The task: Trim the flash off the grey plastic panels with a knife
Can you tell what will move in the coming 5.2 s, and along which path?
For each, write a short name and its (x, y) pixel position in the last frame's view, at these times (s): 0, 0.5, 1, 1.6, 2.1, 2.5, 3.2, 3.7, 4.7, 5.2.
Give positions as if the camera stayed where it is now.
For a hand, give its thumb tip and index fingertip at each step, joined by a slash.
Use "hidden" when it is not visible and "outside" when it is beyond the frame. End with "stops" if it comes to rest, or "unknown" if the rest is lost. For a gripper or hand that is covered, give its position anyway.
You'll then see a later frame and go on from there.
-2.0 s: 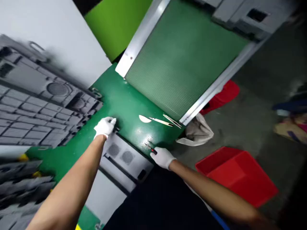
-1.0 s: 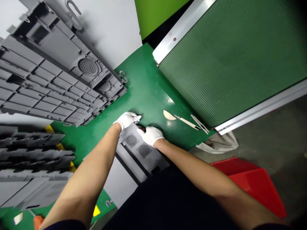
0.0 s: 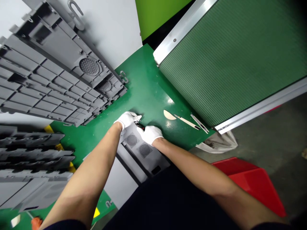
grey plastic panel: (126, 165) (126, 165) (126, 164) (124, 166) (135, 162) (146, 158) (137, 158) (133, 159) (138, 158) (142, 161)
red and black cutting pliers: (141, 127) (140, 125) (140, 125) (139, 125) (164, 134) (189, 154) (184, 152) (181, 150) (174, 142) (173, 143)
left hand: (144, 117)/(139, 121) (144, 117)/(138, 121) (145, 119)/(138, 120) (130, 109)/(127, 116) unknown
right hand: (137, 128)/(145, 133) (137, 127)/(145, 133) (138, 126)/(146, 131) (137, 127)/(145, 131) (159, 135)/(161, 143) (185, 153)/(186, 162) (190, 149)/(189, 157) (182, 154)/(186, 159) (172, 145)/(177, 148) (171, 145)/(175, 148)

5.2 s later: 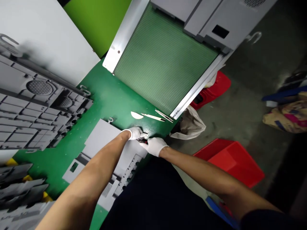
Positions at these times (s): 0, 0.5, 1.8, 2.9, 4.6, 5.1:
grey plastic panel: (106, 165) (103, 166) (108, 164) (101, 160) (117, 157) (92, 185)
red and black cutting pliers: (144, 141) (143, 141) (133, 136) (116, 129) (151, 140) (144, 141)
left hand: (150, 136)/(139, 139) (144, 136)/(138, 143) (108, 114)/(106, 120) (119, 119)/(112, 121) (114, 119)/(107, 124) unknown
right hand: (140, 144)/(149, 145) (139, 145)/(148, 146) (129, 136)/(136, 140) (110, 129)/(120, 133) (150, 141)/(154, 144) (146, 117)/(146, 114)

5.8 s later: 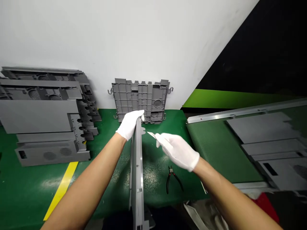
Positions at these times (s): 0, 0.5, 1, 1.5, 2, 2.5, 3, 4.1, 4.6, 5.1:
grey plastic panel: (137, 172) (127, 175) (128, 178) (129, 179) (130, 179) (129, 179) (133, 183) (135, 187) stops
slim utility knife: (156, 137) (136, 123) (136, 124) (137, 125) (137, 126) (144, 128) (138, 217) (140, 214) (143, 226) (156, 210)
left hand: (145, 111)/(143, 120) (133, 109)/(134, 121) (135, 110)/(133, 121) (136, 110)/(133, 121) (136, 110)/(133, 120) (136, 117)/(137, 121) (139, 118)/(135, 121) (137, 119)/(133, 122) (136, 118)/(133, 122) unknown
right hand: (159, 137)/(158, 148) (134, 122)/(145, 128) (135, 125)/(145, 126) (136, 126)/(147, 127) (136, 128)/(149, 129) (144, 129)/(150, 143) (137, 219)/outside (136, 217)/outside (140, 228)/outside (134, 228)/outside

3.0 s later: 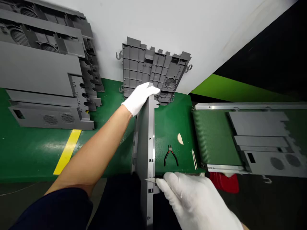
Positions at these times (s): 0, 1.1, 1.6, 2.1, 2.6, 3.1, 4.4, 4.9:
grey plastic panel: (147, 153) (148, 157) (147, 156) (147, 156) (147, 156) (146, 156) (174, 137) (165, 169)
slim utility knife: (154, 181) (154, 179) (157, 188) (175, 179) (163, 189) (159, 185) (249, 173) (183, 115)
right hand: (161, 183)/(175, 198) (159, 181)/(173, 196) (165, 190)/(174, 204) (158, 189)/(172, 192) (169, 193)/(166, 174) (168, 186)/(165, 172) (232, 172)/(210, 177) (165, 120)/(178, 132)

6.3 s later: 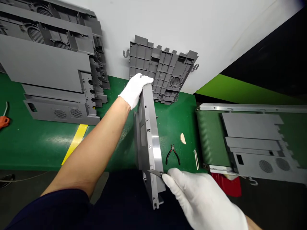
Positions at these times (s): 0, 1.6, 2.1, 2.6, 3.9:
grey plastic panel: (150, 146) (148, 143) (148, 144) (148, 143) (146, 139)
slim utility knife: (159, 174) (160, 179) (161, 182) (161, 186) (146, 86)
left hand: (154, 79)/(145, 82) (150, 80)/(144, 82) (154, 80)/(146, 81) (153, 81)/(146, 82) (144, 68)/(142, 78)
right hand: (167, 183)/(176, 196) (169, 186)/(178, 187) (169, 187)/(184, 195) (169, 187)/(179, 198) (144, 83)/(155, 94)

